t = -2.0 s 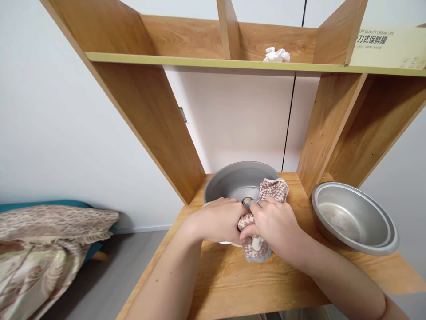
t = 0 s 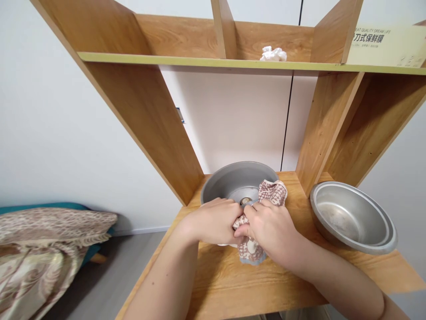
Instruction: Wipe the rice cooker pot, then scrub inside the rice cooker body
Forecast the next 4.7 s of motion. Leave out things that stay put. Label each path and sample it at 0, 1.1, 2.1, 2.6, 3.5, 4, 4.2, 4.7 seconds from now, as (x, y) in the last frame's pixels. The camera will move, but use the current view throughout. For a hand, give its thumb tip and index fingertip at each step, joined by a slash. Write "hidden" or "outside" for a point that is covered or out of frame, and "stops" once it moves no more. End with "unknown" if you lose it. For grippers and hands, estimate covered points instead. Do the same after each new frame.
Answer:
right hand: (232, 235)/(250, 221) (237, 242)/(256, 217) (245, 239)/(254, 223) (251, 226)/(257, 228) (250, 223)/(257, 227) (231, 233)/(246, 221) (232, 236)/(249, 223) (237, 238)/(253, 219)

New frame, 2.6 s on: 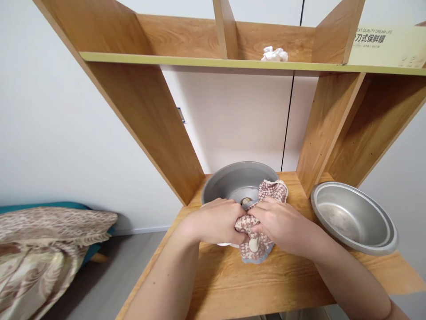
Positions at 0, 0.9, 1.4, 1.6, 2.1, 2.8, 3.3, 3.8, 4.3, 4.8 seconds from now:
left hand: (243, 239)/(233, 236) (242, 239)/(232, 236) (241, 239)/(228, 232) (242, 240)/(229, 234) (244, 240)/(231, 234) (241, 241)/(229, 234) (242, 240)/(229, 236) (242, 240)/(229, 235) (243, 250)/(231, 239) (243, 250)/(233, 239)
right hand: (251, 227)/(257, 228) (250, 223)/(257, 227) (231, 233)/(246, 221) (233, 237)/(249, 224) (238, 238)/(253, 220) (231, 235)/(250, 222) (227, 235)/(249, 223) (225, 236)/(249, 223) (229, 236)/(250, 222) (235, 233)/(248, 223)

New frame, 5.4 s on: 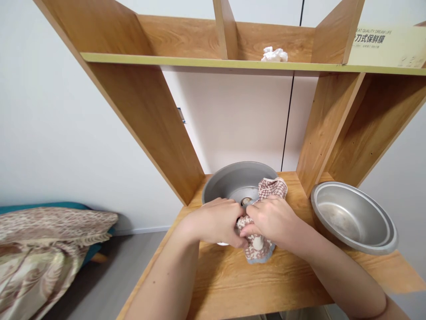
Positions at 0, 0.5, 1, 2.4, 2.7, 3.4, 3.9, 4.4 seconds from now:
left hand: (244, 246)/(234, 237) (245, 246)/(236, 235) (242, 250)/(231, 239) (248, 242)/(234, 237) (251, 242)/(235, 235) (249, 239)/(235, 234) (246, 240)/(232, 235) (242, 239)/(229, 234)
right hand: (237, 235)/(252, 220) (241, 235)/(254, 218) (230, 236)/(248, 222) (235, 236)/(253, 220) (238, 237)/(256, 219) (241, 237)/(258, 220) (232, 237)/(252, 220) (228, 240)/(250, 221)

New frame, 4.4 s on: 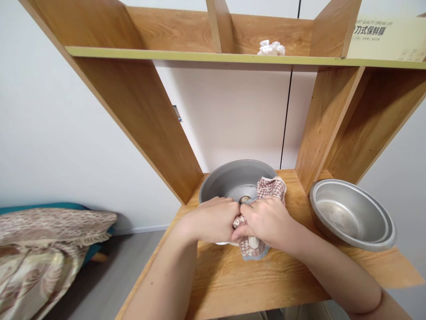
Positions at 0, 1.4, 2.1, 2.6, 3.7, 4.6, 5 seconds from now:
left hand: (240, 238)/(227, 233) (245, 236)/(228, 237) (248, 237)/(230, 235) (245, 240)/(230, 235) stops
right hand: (226, 239)/(248, 219) (236, 240)/(251, 220) (232, 238)/(252, 216) (227, 232)/(248, 219) (239, 247)/(256, 220) (229, 237)/(248, 219) (237, 250)/(253, 219)

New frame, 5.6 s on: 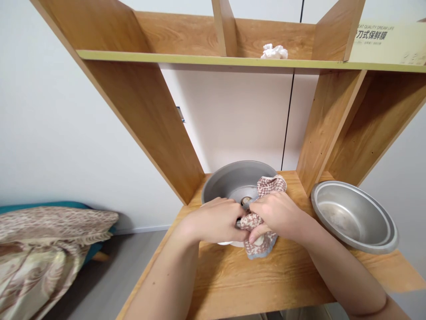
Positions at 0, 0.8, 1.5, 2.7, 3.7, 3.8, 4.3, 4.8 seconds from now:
right hand: (245, 247)/(259, 218) (235, 249)/(252, 219) (238, 249)/(254, 219) (232, 244)/(252, 218) (228, 243)/(249, 220) (228, 242)/(249, 220) (229, 243)/(250, 220) (239, 250)/(254, 217)

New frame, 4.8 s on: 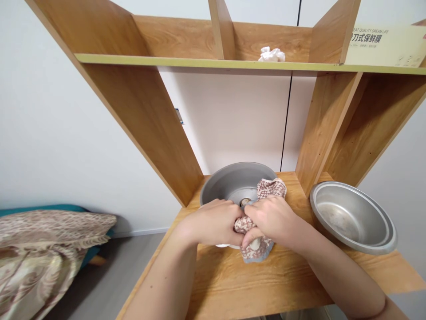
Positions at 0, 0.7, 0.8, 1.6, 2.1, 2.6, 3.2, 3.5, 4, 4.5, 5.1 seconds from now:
left hand: (245, 244)/(231, 235) (243, 244)/(230, 237) (243, 244)/(231, 237) (245, 246)/(235, 236) (241, 243)/(231, 237) (240, 250)/(229, 241) (242, 252)/(231, 243) (245, 251)/(235, 242) (246, 250)/(239, 239) (248, 257)/(232, 242) (247, 250)/(228, 241)
right hand: (238, 252)/(253, 219) (229, 242)/(250, 222) (231, 243)/(251, 221) (235, 241)/(253, 218) (232, 239)/(252, 220) (224, 242)/(250, 224) (230, 249)/(254, 223) (235, 249)/(258, 223) (241, 248)/(261, 222) (228, 245)/(253, 224) (234, 247)/(255, 228)

